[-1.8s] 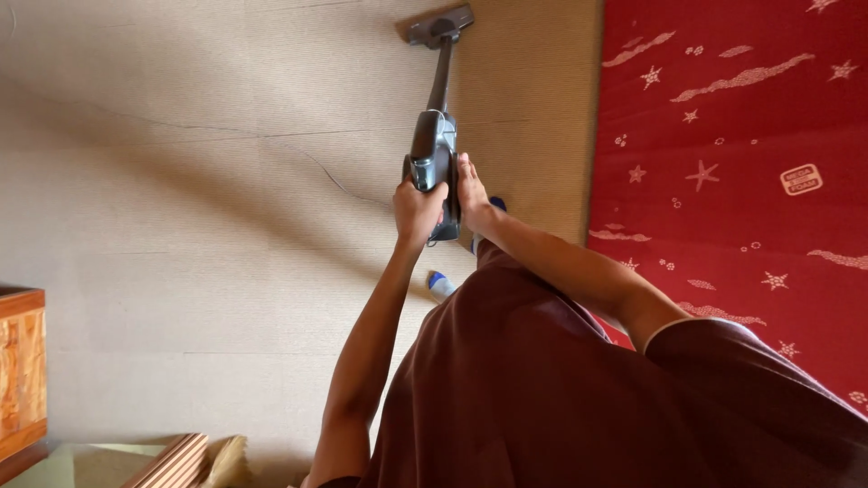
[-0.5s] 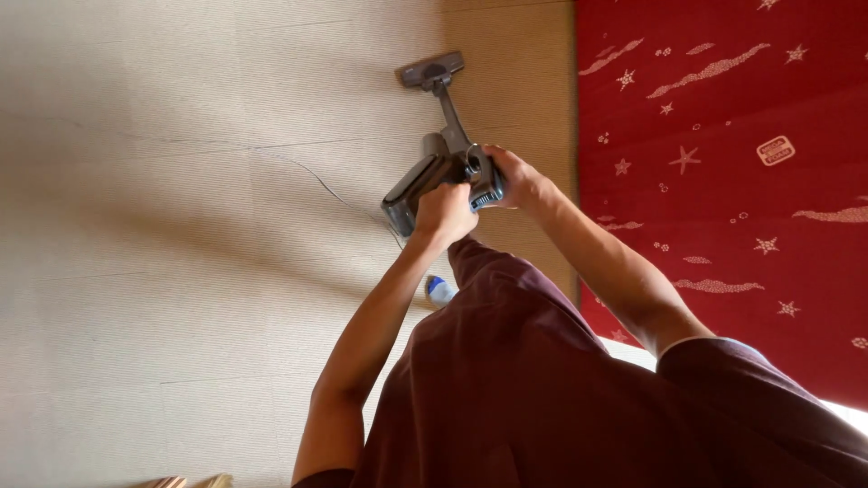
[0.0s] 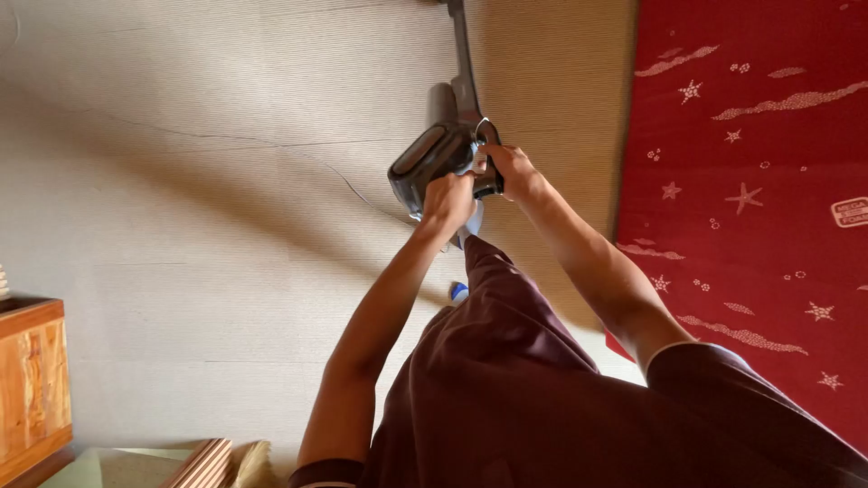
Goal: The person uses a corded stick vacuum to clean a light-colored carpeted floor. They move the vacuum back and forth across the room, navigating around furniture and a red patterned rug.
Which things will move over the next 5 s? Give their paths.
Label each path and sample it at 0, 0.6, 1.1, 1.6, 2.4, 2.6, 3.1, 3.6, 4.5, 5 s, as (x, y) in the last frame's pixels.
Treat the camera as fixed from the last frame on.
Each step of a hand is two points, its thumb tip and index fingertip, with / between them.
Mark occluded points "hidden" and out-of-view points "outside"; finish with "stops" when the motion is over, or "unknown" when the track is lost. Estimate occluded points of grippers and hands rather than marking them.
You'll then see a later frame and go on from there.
gray corded stick vacuum: (452, 138) (442, 182) (429, 276) (403, 178) (356, 183) (344, 234) (306, 263) (277, 126) (208, 230) (176, 240)
left hand: (463, 198)/(466, 191) (427, 194)/(418, 177) (413, 292)/(400, 270) (434, 250)/(422, 221) (378, 248)/(367, 237) (362, 299)/(352, 286) (336, 326)/(320, 316) (314, 188)/(301, 181) (230, 289)/(217, 281) (189, 303)/(183, 296)
right hand: (476, 152)/(479, 155) (459, 207)/(460, 200) (452, 281)/(454, 282) (428, 201)/(429, 187) (376, 198)/(382, 202) (368, 245)/(372, 249) (337, 266)/(345, 264) (302, 156)/(293, 134) (239, 231)/(243, 234) (221, 255)/(218, 232)

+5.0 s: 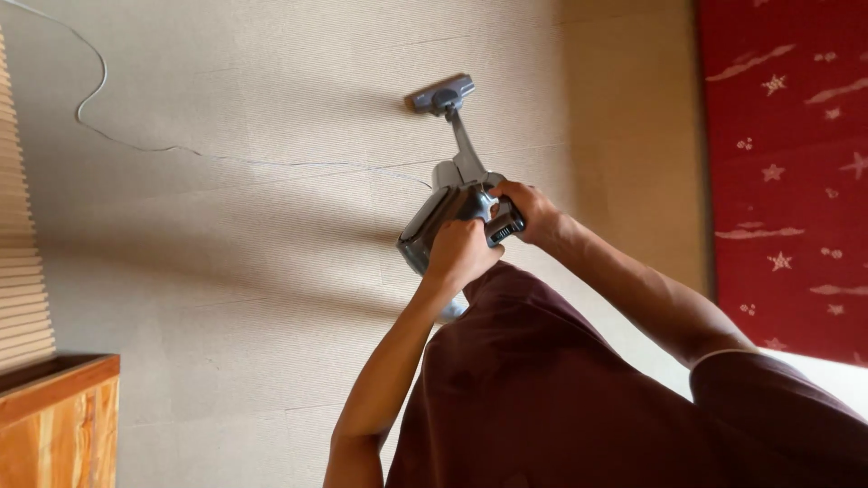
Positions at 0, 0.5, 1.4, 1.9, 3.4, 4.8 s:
gray corded stick vacuum: (464, 191) (424, 84) (349, 171) (323, 174) (244, 192) (251, 103)
left hand: (506, 246)/(483, 245) (450, 144)/(435, 144) (373, 229)/(360, 224) (359, 227)/(345, 225) (261, 249)/(252, 242) (270, 158)/(266, 152)
right hand: (488, 212)/(492, 186) (442, 98)/(444, 96) (371, 184)/(373, 180) (357, 195)/(353, 175) (267, 204)/(277, 193) (269, 113)/(294, 108)

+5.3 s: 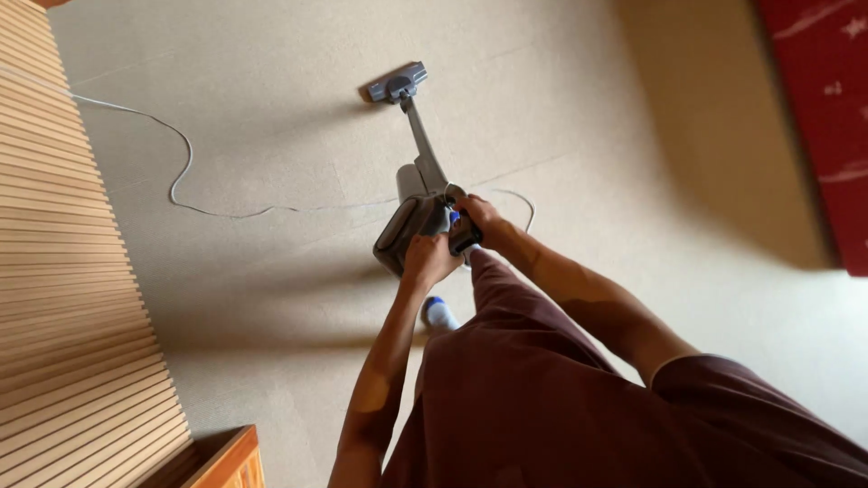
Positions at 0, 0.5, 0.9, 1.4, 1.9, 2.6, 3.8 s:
gray corded stick vacuum: (429, 201) (431, 259) (468, 244) (434, 187) (357, 151) (361, 265) (254, 203)
left hand: (461, 258)/(446, 252) (466, 316)/(447, 308) (512, 287)/(491, 286) (464, 243)/(453, 243) (379, 202)/(376, 204) (385, 325)/(379, 317) (270, 258)/(274, 257)
right hand: (455, 201)/(458, 202) (463, 260)/(465, 257) (495, 235)/(501, 234) (455, 195)/(464, 186) (384, 162)/(399, 155) (386, 266)/(397, 256) (281, 214)/(302, 201)

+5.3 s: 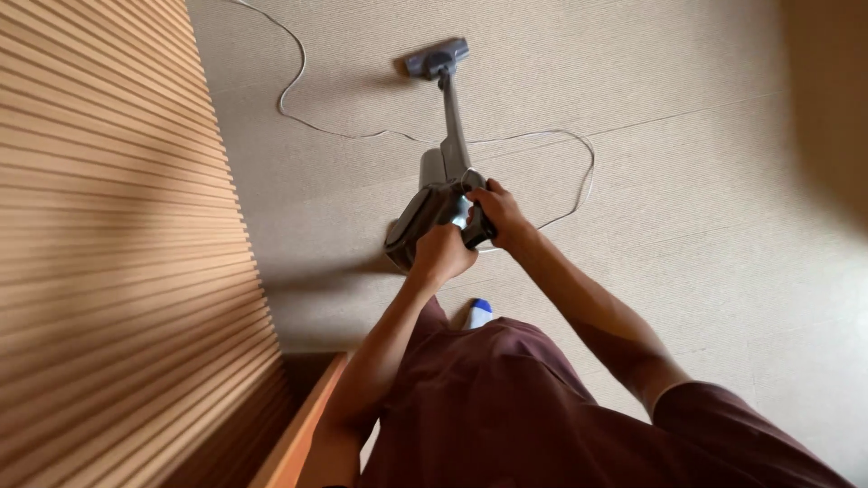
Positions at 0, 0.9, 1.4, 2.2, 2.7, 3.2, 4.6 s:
gray corded stick vacuum: (446, 188) (386, 191) (428, 276) (369, 99) (375, 119) (396, 185) (328, 180)
left hand: (469, 253)/(457, 250) (397, 253)/(396, 253) (452, 346)/(436, 337) (395, 162)/(388, 166) (406, 171)/(401, 172) (450, 226)/(437, 229) (389, 191)/(383, 208)
right hand: (469, 192)/(475, 191) (405, 201)/(425, 186) (460, 271)/(462, 277) (398, 106)/(403, 107) (400, 121)/(407, 117) (431, 181)/(423, 169) (345, 164)/(346, 154)

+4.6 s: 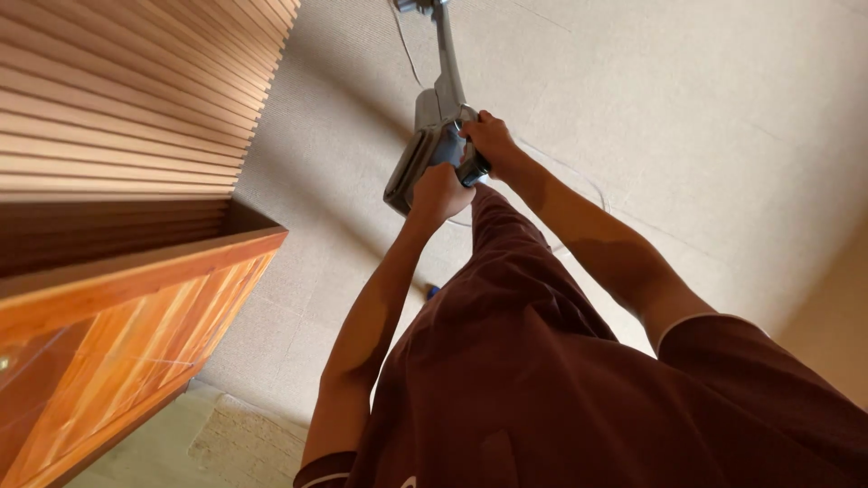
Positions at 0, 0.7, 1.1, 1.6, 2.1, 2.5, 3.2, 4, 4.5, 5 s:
gray corded stick vacuum: (441, 130) (434, 1) (471, 85) (481, 194) (444, 94) (423, 30) (485, 175) (450, 144) (429, 99) (492, 211)
left hand: (475, 188)/(455, 190) (468, 59)/(456, 66) (499, 150)/(488, 150) (541, 259)/(504, 255) (494, 152)/(473, 155) (476, 84)/(460, 89) (540, 231)/(518, 229) (516, 184)/(496, 181) (480, 150)/(472, 155) (548, 260)/(527, 260)
right hand: (463, 132)/(469, 125) (458, 7)/outside (495, 92)/(496, 89) (501, 194)/(503, 194) (465, 94)/(474, 87) (452, 24)/(464, 19) (507, 175)/(506, 165) (469, 138)/(469, 125) (459, 94)/(450, 88) (517, 204)/(521, 186)

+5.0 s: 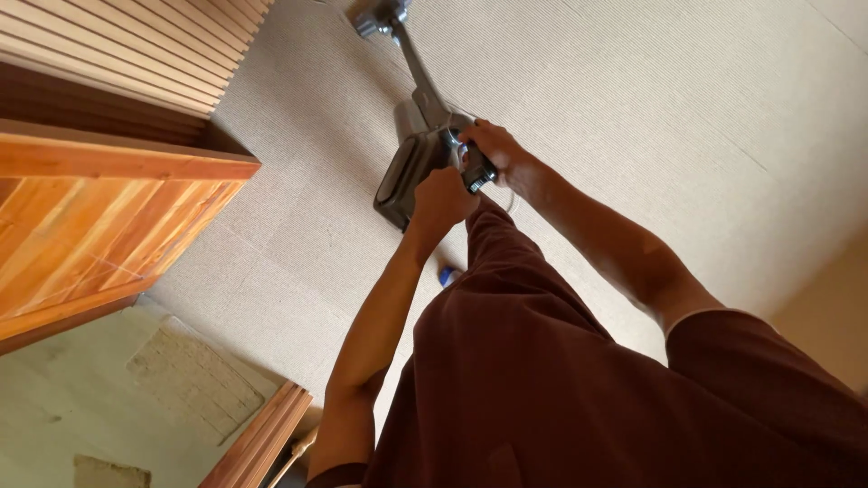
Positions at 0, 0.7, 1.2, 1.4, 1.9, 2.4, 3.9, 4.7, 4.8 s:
gray corded stick vacuum: (433, 137) (429, 113) (401, 33) (410, 61) (379, 160) (345, 40) (357, 167) (381, 38) (377, 41)
left hand: (476, 194)/(458, 194) (477, 179)/(457, 185) (442, 104)/(429, 103) (448, 129)/(434, 129) (400, 242)/(392, 231) (348, 124)/(343, 123) (347, 242)/(339, 226) (355, 115)/(357, 113) (352, 117)/(354, 116)
right hand: (459, 134)/(472, 123) (454, 115)/(471, 109) (432, 39)/(436, 29) (435, 66)/(447, 64) (424, 177)/(423, 179) (390, 57)/(395, 68) (390, 183)/(390, 192) (395, 73)/(404, 73) (391, 76)/(399, 76)

